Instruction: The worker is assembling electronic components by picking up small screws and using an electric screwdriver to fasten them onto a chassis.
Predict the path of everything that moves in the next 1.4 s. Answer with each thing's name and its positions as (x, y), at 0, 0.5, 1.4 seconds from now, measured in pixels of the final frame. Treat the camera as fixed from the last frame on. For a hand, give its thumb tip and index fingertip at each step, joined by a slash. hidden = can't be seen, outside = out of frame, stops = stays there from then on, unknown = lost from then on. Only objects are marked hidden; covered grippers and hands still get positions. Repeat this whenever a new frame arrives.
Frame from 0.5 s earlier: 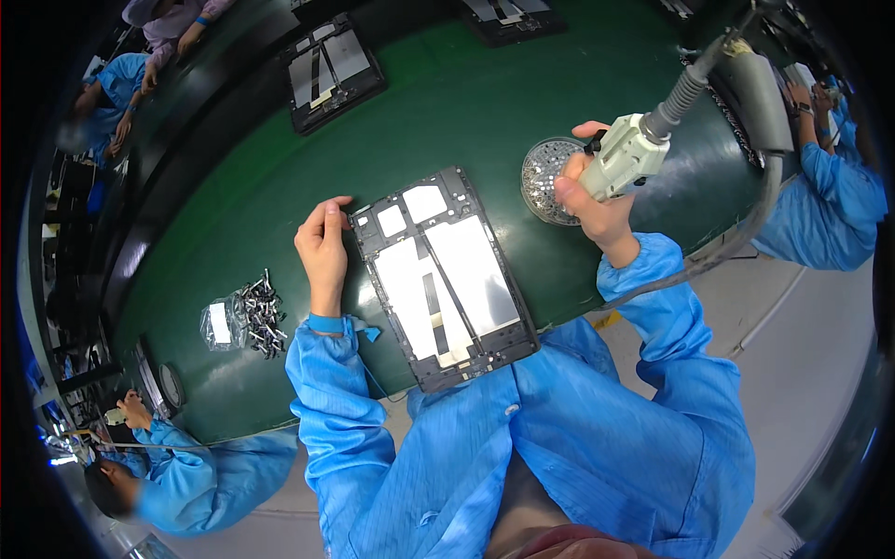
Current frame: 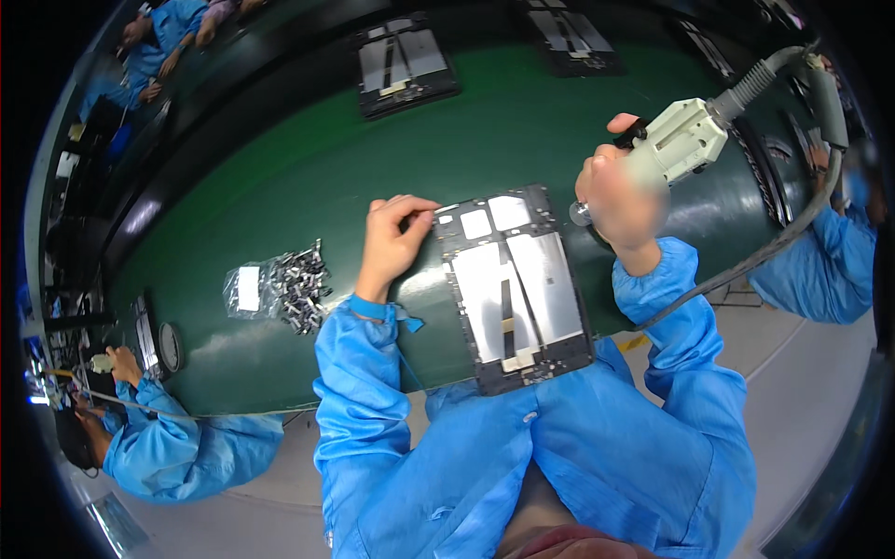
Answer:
pale green electric screwdriver: (671, 147) (488, 129) (477, 138)
right hand: (592, 161)/(608, 122) (421, 164)/(434, 127) (415, 170)/(426, 139)

